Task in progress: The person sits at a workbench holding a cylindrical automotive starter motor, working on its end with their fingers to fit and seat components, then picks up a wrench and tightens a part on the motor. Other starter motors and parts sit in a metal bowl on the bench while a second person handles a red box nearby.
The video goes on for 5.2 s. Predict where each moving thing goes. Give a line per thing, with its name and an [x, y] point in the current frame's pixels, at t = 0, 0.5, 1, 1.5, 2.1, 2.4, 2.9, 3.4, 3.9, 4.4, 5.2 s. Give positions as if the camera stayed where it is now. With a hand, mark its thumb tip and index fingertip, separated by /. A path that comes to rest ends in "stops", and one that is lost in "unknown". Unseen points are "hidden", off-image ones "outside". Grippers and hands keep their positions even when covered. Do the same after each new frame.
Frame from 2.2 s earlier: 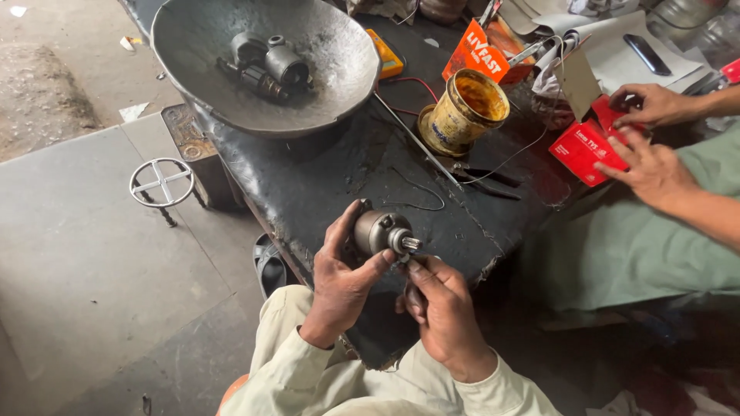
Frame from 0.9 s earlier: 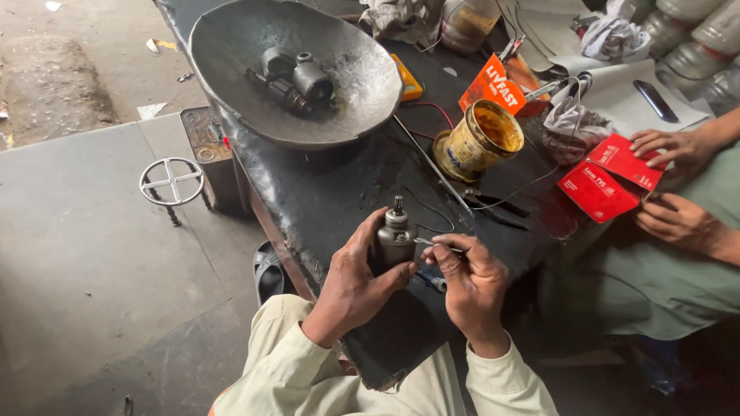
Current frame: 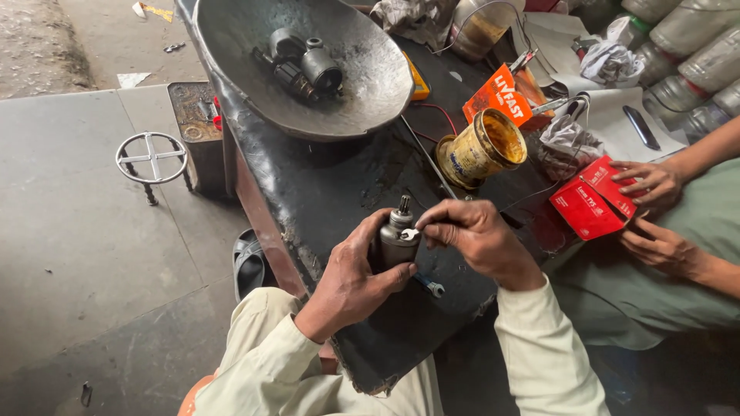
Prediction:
cylindrical metal starter motor: [398, 239] [401, 241] [402, 239] [385, 235] [399, 243] [411, 247] [412, 250] [413, 256] [416, 264] [418, 264] [419, 271]
small wrench with green band: [417, 232] [437, 241] [417, 241] [479, 247] [434, 261] [433, 260] [432, 266] [436, 273] [437, 293] [438, 295] [456, 249]
left hand: [411, 270]/[396, 211] [417, 272]/[396, 211] [416, 271]/[394, 209] [409, 261]/[381, 205] [410, 266]/[399, 218] [415, 274]/[408, 224] [418, 279]/[411, 228] [420, 289]/[412, 222] [424, 298]/[408, 216] [419, 293]/[412, 219] [435, 306]/[419, 242]
right hand: [429, 230]/[421, 229] [447, 248]/[448, 237] [423, 257]/[425, 243] [481, 254]/[479, 242] [448, 266]/[437, 260] [448, 260]/[437, 259] [446, 261]/[436, 265] [445, 270]/[436, 274] [447, 296]/[437, 294] [437, 302]/[425, 300] [461, 262]/[456, 248]

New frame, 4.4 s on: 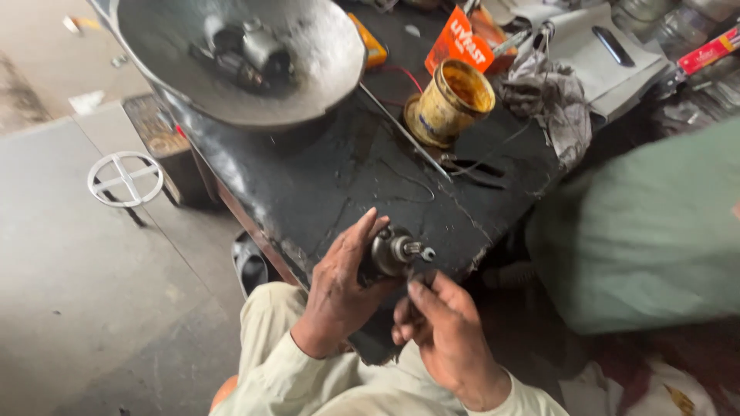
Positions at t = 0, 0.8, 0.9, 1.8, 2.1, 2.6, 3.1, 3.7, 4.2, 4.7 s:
cylindrical metal starter motor: [388, 252] [384, 258] [387, 255] [391, 258] [391, 257] [385, 258] [392, 256] [383, 236] [444, 215] [477, 208]
small wrench with green band: [416, 277] [433, 231] [415, 240] [437, 224] [456, 223] [427, 249] [434, 241] [427, 209] [395, 209] [395, 209]
left hand: [397, 279]/[372, 208] [412, 291]/[386, 229] [413, 291]/[388, 228] [412, 292]/[399, 232] [415, 290]/[397, 230] [412, 288]/[396, 228] [414, 289]/[401, 226] [395, 260]/[369, 213] [423, 213]/[413, 189] [459, 212]/[434, 182]
right hand: [416, 285]/[405, 285] [431, 242]/[424, 228] [426, 248]/[413, 234] [415, 227]/[418, 234] [444, 219]/[441, 222] [430, 257]/[415, 244] [425, 237]/[423, 230] [431, 210]/[427, 197] [426, 263]/[445, 205] [456, 224]/[441, 195]

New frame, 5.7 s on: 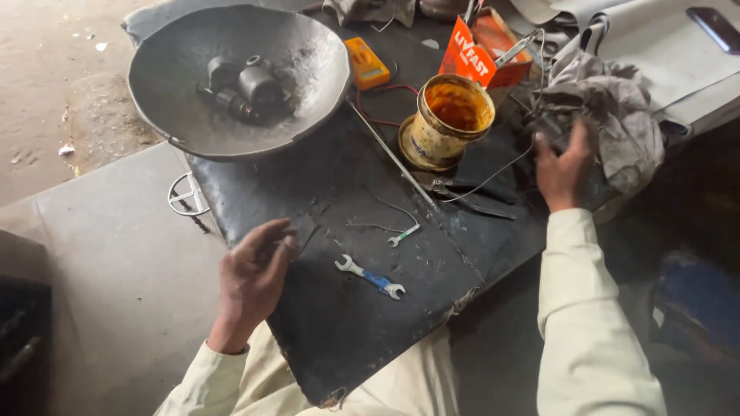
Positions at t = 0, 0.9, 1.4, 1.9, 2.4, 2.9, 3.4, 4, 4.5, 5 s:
cylindrical metal starter motor: [557, 119] [517, 147] [554, 138] [557, 164] [504, 228] [473, 244] [477, 246] [482, 250] [491, 253] [488, 252]
left hand: [290, 242]/[284, 223] [336, 292]/[328, 276] [350, 281]/[344, 257] [319, 246]/[315, 235] [457, 248]/[461, 228] [428, 247]/[432, 232] [426, 246]/[430, 230] [430, 255]/[433, 235] [436, 254]/[450, 243] [405, 254]/[447, 218]
right hand: [537, 134]/[572, 115] [419, 271]/[421, 267] [550, 159]/[570, 144] [529, 175]/[561, 163] [475, 245]/[506, 219] [422, 243]/[467, 224] [423, 244]/[470, 224] [421, 249]/[474, 227] stops

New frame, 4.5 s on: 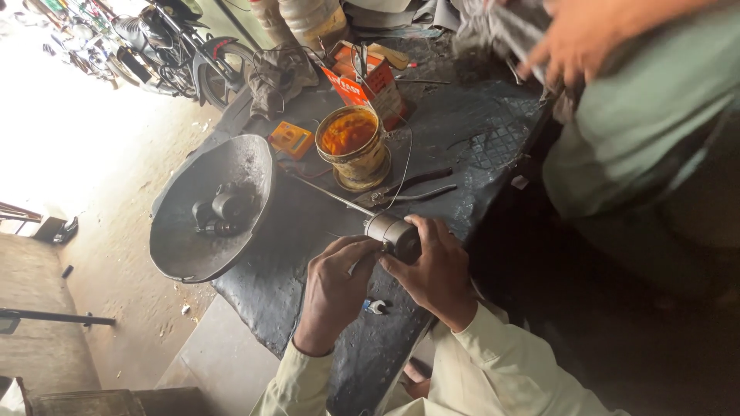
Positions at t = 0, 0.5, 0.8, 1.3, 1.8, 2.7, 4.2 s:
cylindrical metal starter motor: [393, 235] [391, 235] [390, 237] [380, 238] [327, 272] [272, 322] [282, 315]
double-ended wrench with blue grip: [372, 306] [372, 306] [372, 306] hidden hidden [331, 318] [374, 271]
left hand: [372, 255]/[378, 241] [349, 267]/[363, 225] [353, 278]/[372, 232] [351, 275]/[360, 230] [330, 270]/[337, 257] [304, 302]/[293, 283] [351, 325]/[328, 290]
right hand: [381, 258]/[411, 216] [377, 256]/[409, 216] [375, 256]/[408, 218] [378, 258]/[404, 218] [357, 286]/[372, 251] [325, 306]/[324, 295] [386, 278]/[380, 267]

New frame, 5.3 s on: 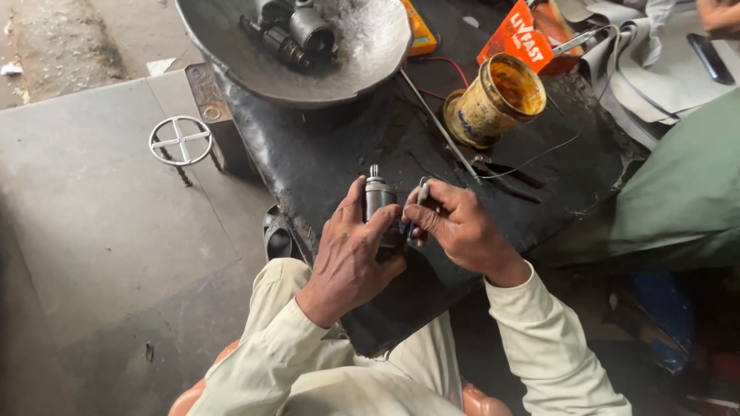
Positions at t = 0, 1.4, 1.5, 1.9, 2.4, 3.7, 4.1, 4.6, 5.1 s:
double-ended wrench with blue grip: [415, 211] [411, 238] [409, 236] [423, 227] [455, 213] [416, 261] stops
right hand: [408, 209]/[411, 213] [413, 237]/[411, 231] [411, 235]/[411, 230] [425, 246]/[422, 234] [457, 210]/[452, 203] [418, 237]/[416, 233] [412, 240]/[408, 242] [413, 241]/[410, 237] [420, 244]/[415, 237]

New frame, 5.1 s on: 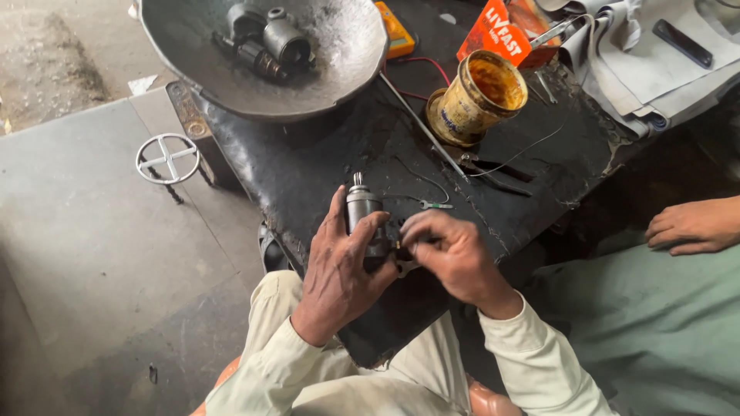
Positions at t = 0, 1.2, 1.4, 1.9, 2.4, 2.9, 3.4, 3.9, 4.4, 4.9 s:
right hand: [409, 250]/[404, 243] [406, 254]/[402, 253] [408, 250]/[403, 248] [406, 245]/[400, 239] [406, 250]/[401, 245] [412, 227]/[411, 211] [416, 245]/[406, 238] [411, 250]/[398, 242] [403, 255]/[398, 238] [401, 251]/[401, 242]

